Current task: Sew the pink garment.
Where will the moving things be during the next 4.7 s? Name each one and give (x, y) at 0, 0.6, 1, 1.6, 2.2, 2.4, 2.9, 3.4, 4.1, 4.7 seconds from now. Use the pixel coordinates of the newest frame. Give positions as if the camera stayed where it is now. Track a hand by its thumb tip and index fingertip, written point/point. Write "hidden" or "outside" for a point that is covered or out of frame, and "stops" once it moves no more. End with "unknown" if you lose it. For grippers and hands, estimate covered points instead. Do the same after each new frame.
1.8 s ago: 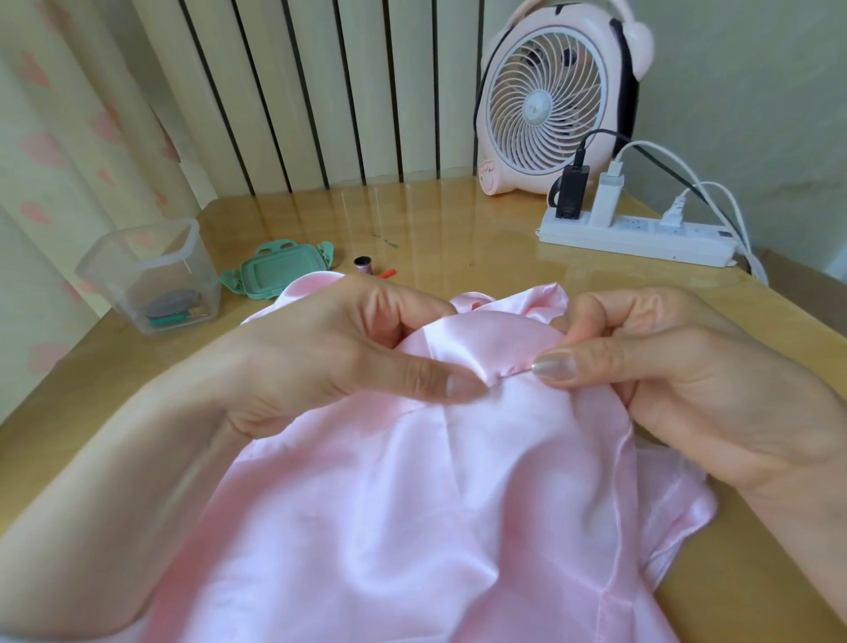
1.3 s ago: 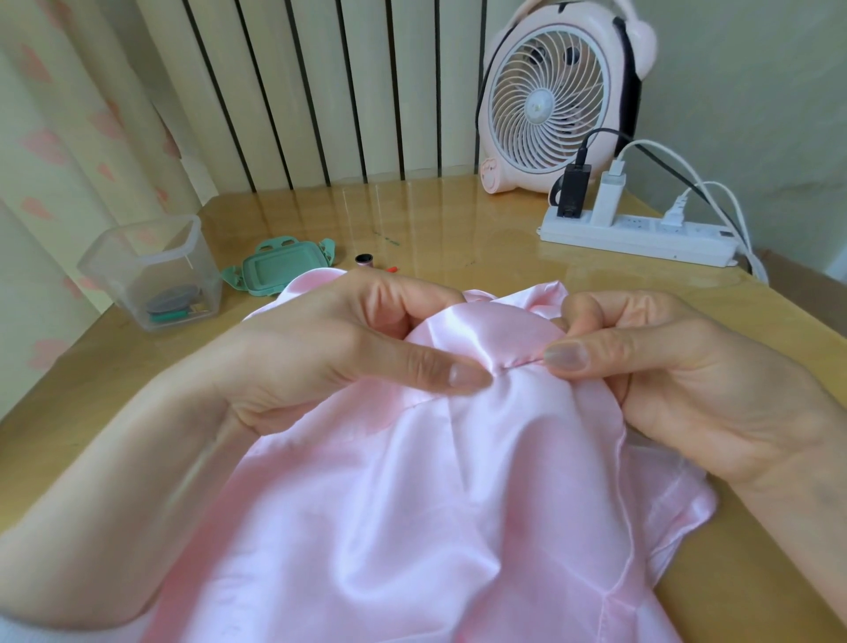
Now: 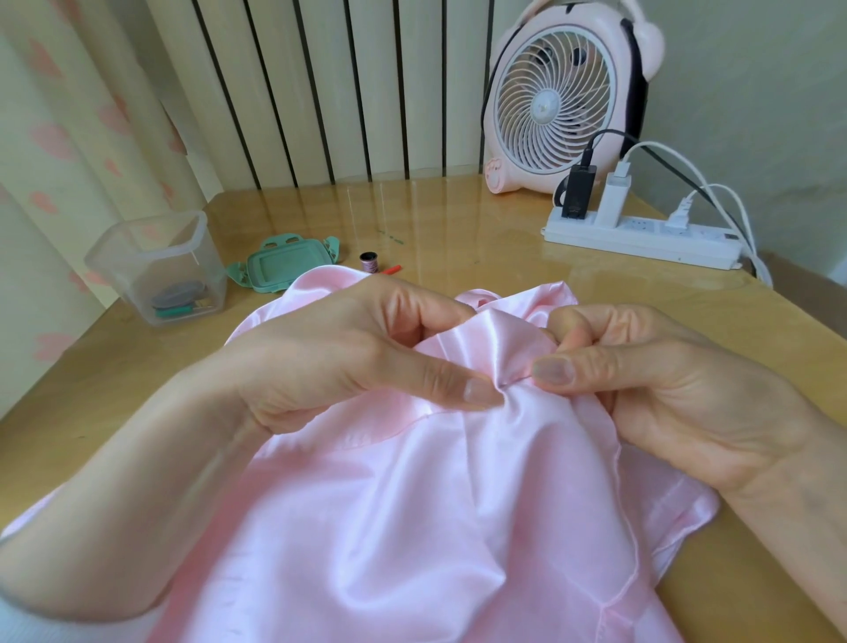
sewing needle with thread: (519, 381) (530, 380) (522, 380) (527, 375) (499, 367) (495, 366) (504, 360) (506, 360) (526, 362) (529, 363)
left hand: (497, 407)/(505, 388) (483, 405)/(473, 393) (483, 387)/(493, 375) (489, 393)/(489, 386) (501, 380)/(448, 375) (502, 373)/(453, 377) (508, 373)/(454, 356) (502, 365)/(471, 363) (485, 372)/(462, 366) (489, 389)/(478, 383)
right hand: (535, 432)/(609, 384) (585, 422)/(645, 382) (569, 404)/(622, 380) (577, 411)/(623, 376) (501, 376)/(538, 381) (503, 369)/(552, 398) (516, 377)/(553, 379) (537, 388)/(589, 379) (552, 404)/(637, 367) (573, 381)/(637, 363)

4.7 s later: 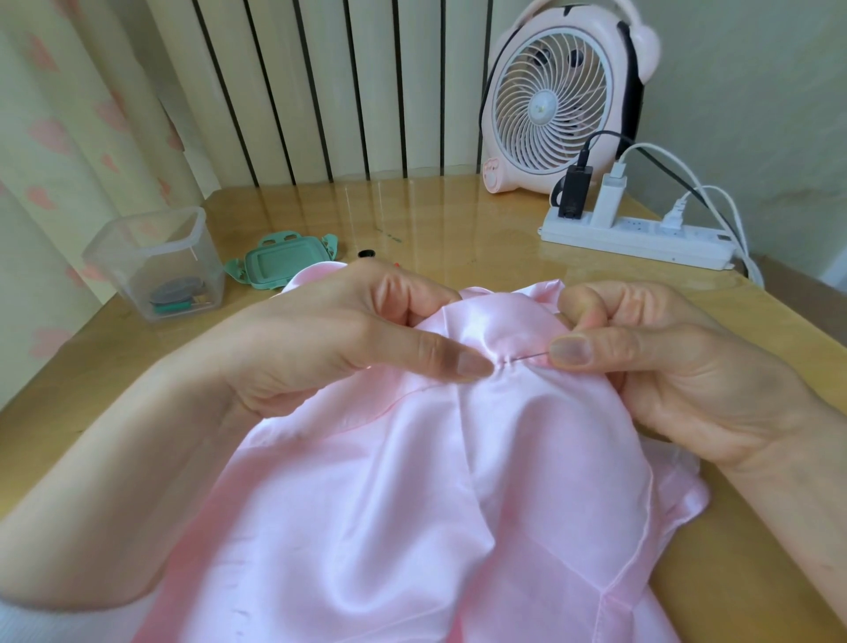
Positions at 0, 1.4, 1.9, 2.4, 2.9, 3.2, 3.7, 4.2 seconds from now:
sewing needle with thread: (525, 357) (519, 364) (505, 367) (495, 366) (500, 359) (506, 358) (516, 355) (521, 358)
left hand: (487, 383)/(475, 377) (498, 385)/(480, 382) (501, 387)/(445, 376) (497, 368)/(436, 372) (501, 366)/(463, 353) (490, 372)/(453, 366) (475, 362)/(457, 358) (487, 367)/(456, 363)
right hand: (568, 373)/(630, 356) (559, 374)/(623, 366) (520, 389)/(572, 386) (484, 373)/(542, 376) (495, 383)/(552, 375) (544, 379)/(599, 370) (545, 414)/(622, 364) (551, 368)/(634, 361)

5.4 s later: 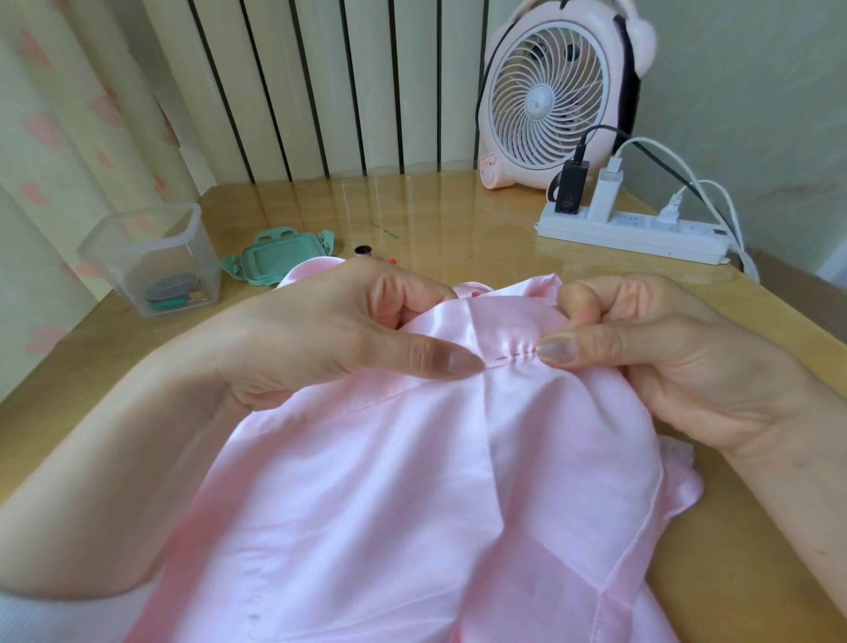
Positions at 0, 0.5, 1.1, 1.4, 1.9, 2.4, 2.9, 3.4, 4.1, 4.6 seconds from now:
sewing needle with thread: (511, 358) (518, 358) (523, 368) (518, 370) (519, 372) (515, 373) (489, 335) (491, 310) (496, 322) (493, 327)
left hand: (484, 363)/(468, 351) (484, 367)/(463, 364) (499, 368)/(468, 363) (505, 374)/(477, 361) (505, 369)/(474, 364) (510, 377)/(465, 366) (499, 343)/(459, 346) (485, 312)/(439, 326) (495, 345)/(445, 349) (478, 347)/(444, 351)
right hand: (547, 418)/(616, 359) (566, 396)/(626, 362) (577, 387)/(633, 367) (565, 398)/(612, 369) (584, 399)/(612, 367) (537, 414)/(603, 374) (488, 350)/(526, 350) (513, 326)/(515, 313) (526, 331)/(541, 329) (528, 335)/(544, 333)

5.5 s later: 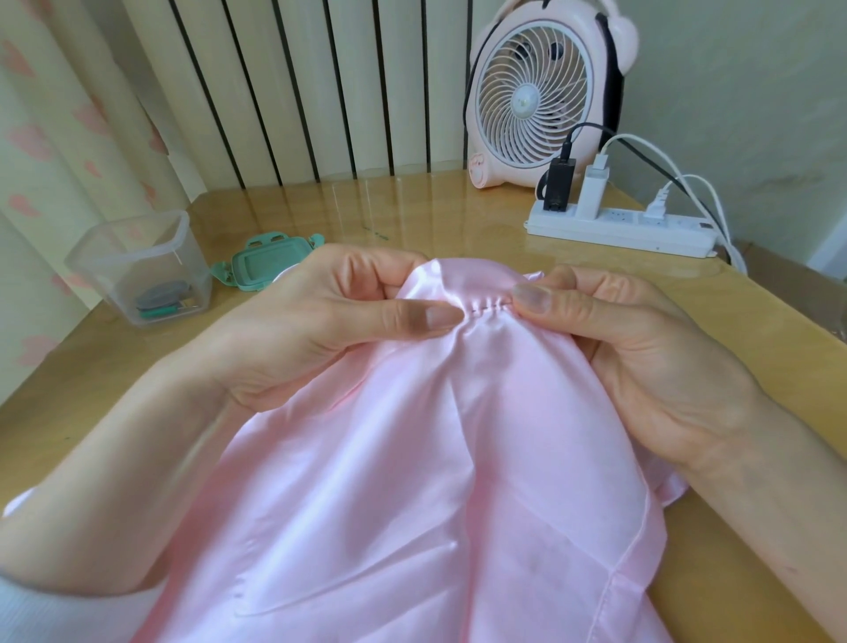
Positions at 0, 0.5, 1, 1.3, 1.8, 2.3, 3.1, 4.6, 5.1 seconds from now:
sewing needle with thread: (486, 310) (486, 310) (485, 326) (483, 306) (478, 313) (477, 303) (477, 290) (403, 262) (386, 242)
left hand: (446, 328)/(454, 324) (448, 330)/(457, 323) (468, 332)/(464, 335) (421, 236)/(408, 214) (480, 323)/(465, 317) (476, 302)/(445, 314) (476, 296)/(463, 303) (412, 264)/(393, 264) (397, 234)/(379, 249)
right hand: (528, 311)/(537, 314) (527, 310)/(532, 310) (517, 327)/(532, 328) (520, 306)/(530, 311) (511, 314)/(531, 316) (506, 328)/(499, 316) (503, 327)/(495, 318) (520, 326)/(499, 313) (522, 381)/(478, 294)

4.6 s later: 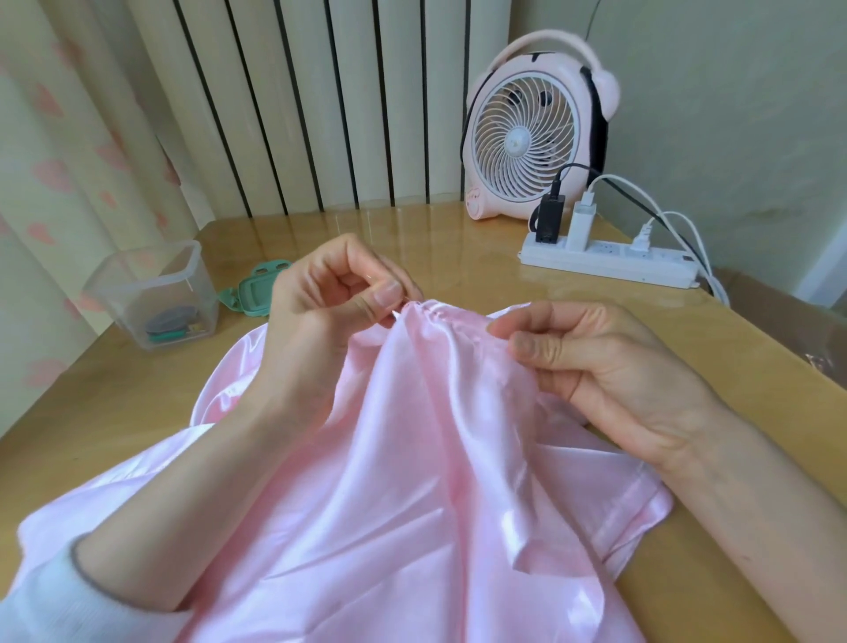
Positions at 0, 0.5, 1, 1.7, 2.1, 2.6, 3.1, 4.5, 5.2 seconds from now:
pink satin garment: (417, 477) (412, 474) (413, 470) (412, 454) (418, 454) (420, 455) (414, 458) (415, 462) (412, 472)
sewing needle with thread: (401, 298) (386, 281) (360, 267) (343, 209) (306, 193) (264, 198) (200, 195) (609, 233) (641, 220)
left hand: (409, 299)/(392, 300) (396, 272)/(380, 287) (372, 260)/(362, 275) (354, 221)/(350, 250) (313, 204)/(314, 238) (271, 209)/(270, 231) (204, 205)/(205, 213) (427, 368)/(444, 332) (457, 414)/(461, 402)
right hand: (506, 357)/(488, 345) (508, 407)/(469, 328) (557, 370)/(510, 284) (572, 341)/(524, 295) (543, 345)/(512, 283) (577, 339)/(532, 289) (572, 342)/(529, 292) (617, 243)/(618, 248) (650, 224)/(713, 247)

